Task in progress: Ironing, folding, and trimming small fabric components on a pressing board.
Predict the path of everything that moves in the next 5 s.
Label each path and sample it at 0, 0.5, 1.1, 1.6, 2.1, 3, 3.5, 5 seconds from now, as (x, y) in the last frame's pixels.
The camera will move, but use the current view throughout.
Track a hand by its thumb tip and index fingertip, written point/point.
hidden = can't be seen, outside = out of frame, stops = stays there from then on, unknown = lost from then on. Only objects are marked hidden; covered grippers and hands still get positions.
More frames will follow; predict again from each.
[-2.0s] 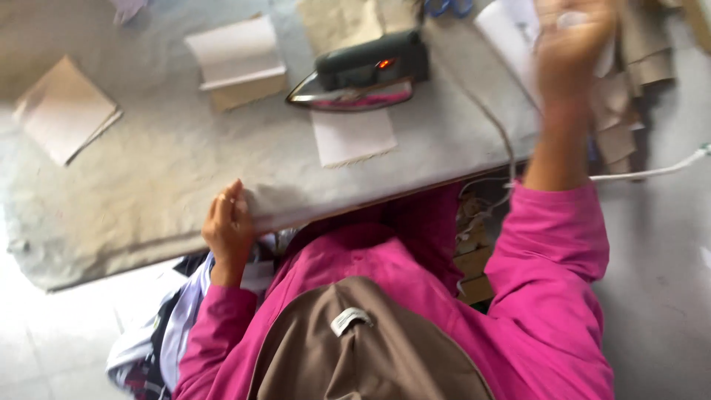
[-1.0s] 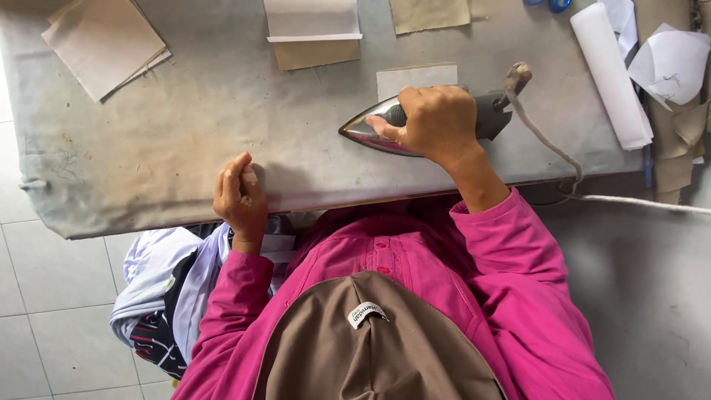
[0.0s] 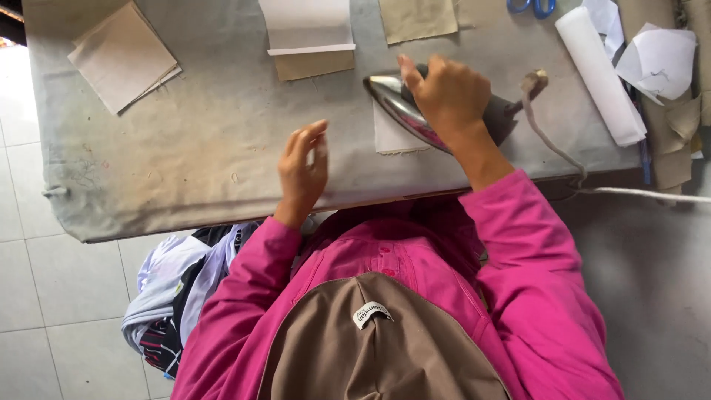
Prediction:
electric clothes iron: (439, 109) (462, 97) (465, 97) (511, 90) (534, 83) (534, 83) (534, 83) (395, 128)
beige fabric square with white backing: (398, 124) (398, 124) (398, 124) (398, 124) (418, 105) (415, 147) (436, 93) (393, 96)
left hand: (319, 136)/(324, 123) (401, 135)/(398, 99) (372, 81)/(374, 72) (365, 76)/(366, 76) (382, 76)/(370, 68) (377, 116)/(380, 107) (372, 74)/(375, 57) (303, 144)/(308, 133)
right hand: (402, 61)/(436, 83) (433, 38)/(467, 60) (433, 37)/(467, 58) (490, 21)/(517, 48) (408, 124)/(416, 119) (451, 141)/(445, 146) (470, 102)/(464, 107) (360, 108)/(394, 99)

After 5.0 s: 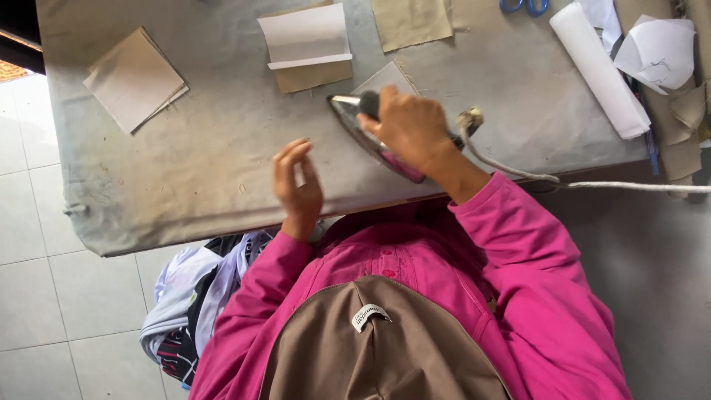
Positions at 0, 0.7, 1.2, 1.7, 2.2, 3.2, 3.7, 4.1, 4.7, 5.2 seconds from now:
electric clothes iron: (394, 133) (518, 88) (518, 83) (515, 80) (515, 82) (520, 78) stops
beige fabric square with white backing: (387, 89) (387, 89) (381, 115) (293, 115) (128, 87) stops
white interfacing sheet: (304, 37) (304, 37) (304, 37) (304, 37) (304, 37) (343, 61) (381, 98) (378, 97) (387, 190) (381, 95)
beige fabric square: (313, 74) (313, 74) (313, 74) (313, 74) (313, 74) (322, 74) (377, 127) (350, 88) stops
left hand: (306, 153)/(310, 142) (331, 104)/(331, 107) (334, 106)/(331, 109) (251, 122)/(248, 110) (60, 54)/(31, 42) (316, 63)/(306, 54) (360, 101)/(352, 75) (363, 140)/(363, 119) (353, 173)/(355, 165) (342, 124)/(347, 123)
right hand: (359, 115)/(392, 105) (494, 52)/(535, 51) (500, 48)/(542, 45) (502, 49)/(545, 51) (502, 49)/(544, 48) (357, 86)/(383, 38) (412, 106)/(427, 66) (405, 133)/(398, 124) (409, 159)/(411, 154) (430, 119)/(409, 99)

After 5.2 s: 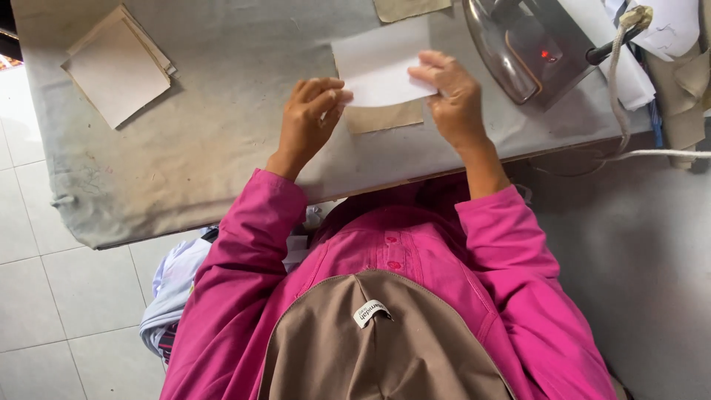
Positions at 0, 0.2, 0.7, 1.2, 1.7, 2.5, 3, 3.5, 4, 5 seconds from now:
electric clothes iron: (526, 47) (526, 47) (526, 47) (526, 47) (508, 57) (413, 61) (392, 84) (388, 57) (398, 28) (382, 43)
white interfacing sheet: (384, 63) (379, 79) (374, 85) stops
left hand: (342, 99)/(348, 98) (343, 115)/(349, 111) (343, 120)/(346, 122) (360, 122)/(352, 76) (361, 124)/(349, 71) (336, 138)/(305, 99) (291, 162)/(282, 143) (287, 166)/(285, 151) (288, 164)/(286, 153) (284, 170)/(288, 157)
right hand: (434, 91)/(412, 69) (432, 103)/(406, 87) (430, 102)/(403, 92) (419, 78)/(419, 75) (482, 15)/(519, 11) (358, 51)/(400, 42) (334, 85)/(376, 73) (327, 40)/(375, 38) (348, 51)/(355, 12) (329, 22)/(373, 21)

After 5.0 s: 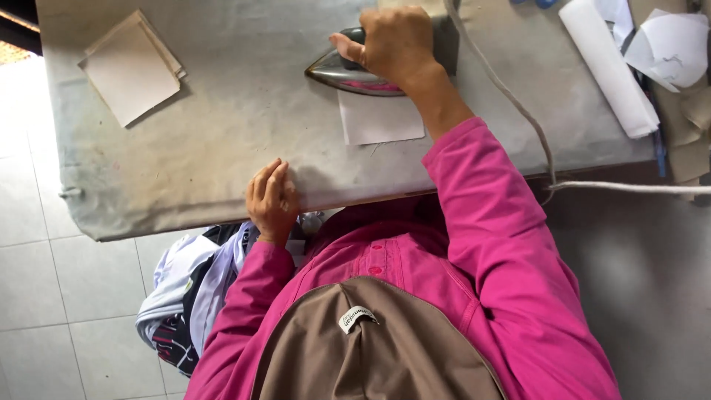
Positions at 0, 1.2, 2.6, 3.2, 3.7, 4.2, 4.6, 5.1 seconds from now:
electric clothes iron: (386, 61) (381, 122) (383, 74) (392, 128) (363, 112) (357, 129) (416, 102) (435, 99)
left hand: (282, 177)/(287, 165) (295, 183)/(291, 195) (295, 182)/(292, 195) (299, 184)/(294, 194) (297, 184)/(293, 196) (298, 186)/(294, 195) (321, 146)/(321, 151) (376, 114)/(367, 78)
right hand: (335, 39)/(378, 40) (358, 92)/(377, 110) (358, 37)/(378, 54) (361, 107)/(394, 106) (330, 70)/(360, 68) (321, 101)/(352, 86) (394, 55)/(426, 55) (413, 48)/(445, 51)

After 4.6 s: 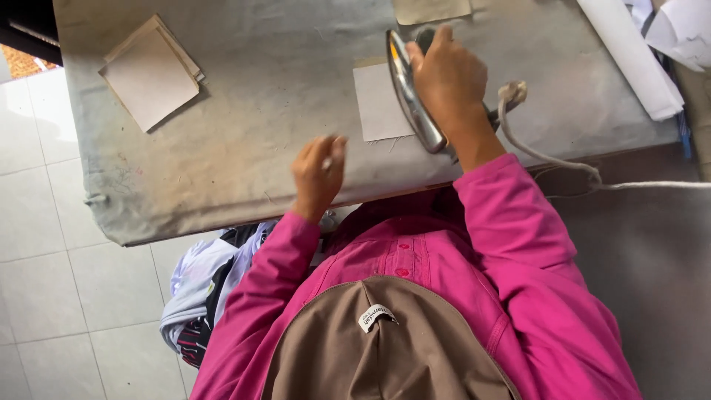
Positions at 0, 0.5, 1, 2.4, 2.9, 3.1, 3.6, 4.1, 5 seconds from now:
electric clothes iron: (433, 94) (449, 91) (452, 91) (408, 56) (407, 55) (406, 55) (409, 65) (411, 87) (447, 55)
left hand: (340, 143)/(340, 148) (392, 109)/(381, 74) (370, 75)/(370, 58) (292, 178)/(296, 169) (294, 177)/(300, 167) (297, 127)/(303, 118) (317, 43)/(324, 32) (326, 49)/(332, 38) (350, 62)/(350, 40)
right hand: (408, 49)/(441, 48) (427, 41)/(459, 42) (427, 39)/(458, 43) (350, 37)/(391, 45) (359, 21)/(385, 41) (364, 13)/(381, 38) (378, 24)/(396, 57) (392, 91)/(408, 106) (454, 1)/(459, 34)

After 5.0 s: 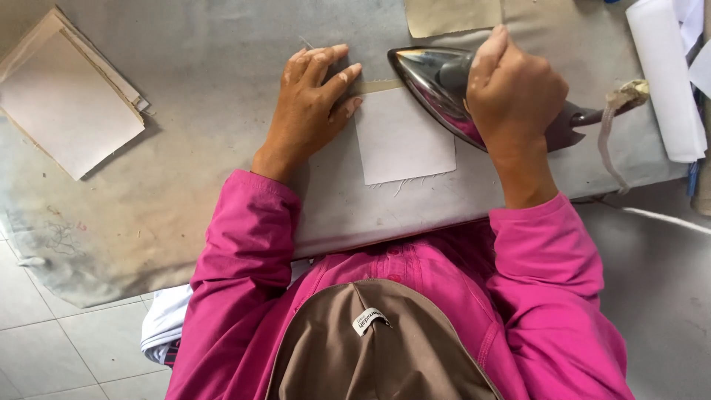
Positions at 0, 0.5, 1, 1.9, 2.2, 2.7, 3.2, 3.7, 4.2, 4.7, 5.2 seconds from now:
electric clothes iron: (480, 100) (482, 102) (450, 175) (447, 118) (443, 170) (438, 182) (438, 163) (456, 125) (540, 133) (542, 127) (541, 123)
white interfacing sheet: (405, 133) (405, 133) (405, 133) (405, 133) (405, 133) (405, 133) (405, 133) (405, 133) (405, 133) (418, 149) (274, 139)
beige fabric square: (380, 86) (380, 86) (380, 86) (380, 86) (380, 86) (380, 86) (380, 86) (380, 86) (380, 86) (422, 99) (255, 81)
left hand: (353, 94)/(356, 69) (354, 86)/(353, 87) (358, 102)/(357, 95) (280, 110)/(277, 91) (286, 140)/(287, 123) (285, 150)/(288, 138) (273, 149)/(272, 135) (302, 130)/(305, 106) (353, 93)/(356, 91) (367, 100)/(361, 103) (207, 130)/(210, 125)
right hand: (501, 36)/(497, 71) (493, 39)/(495, 80) (433, 157)/(450, 180) (415, 57)/(436, 67) (403, 136)/(421, 133) (405, 148)/(424, 163) (410, 111)/(423, 130) (448, 39)/(446, 74) (580, 47)/(556, 79) (579, 45)/(554, 78) (579, 39)/(569, 72)

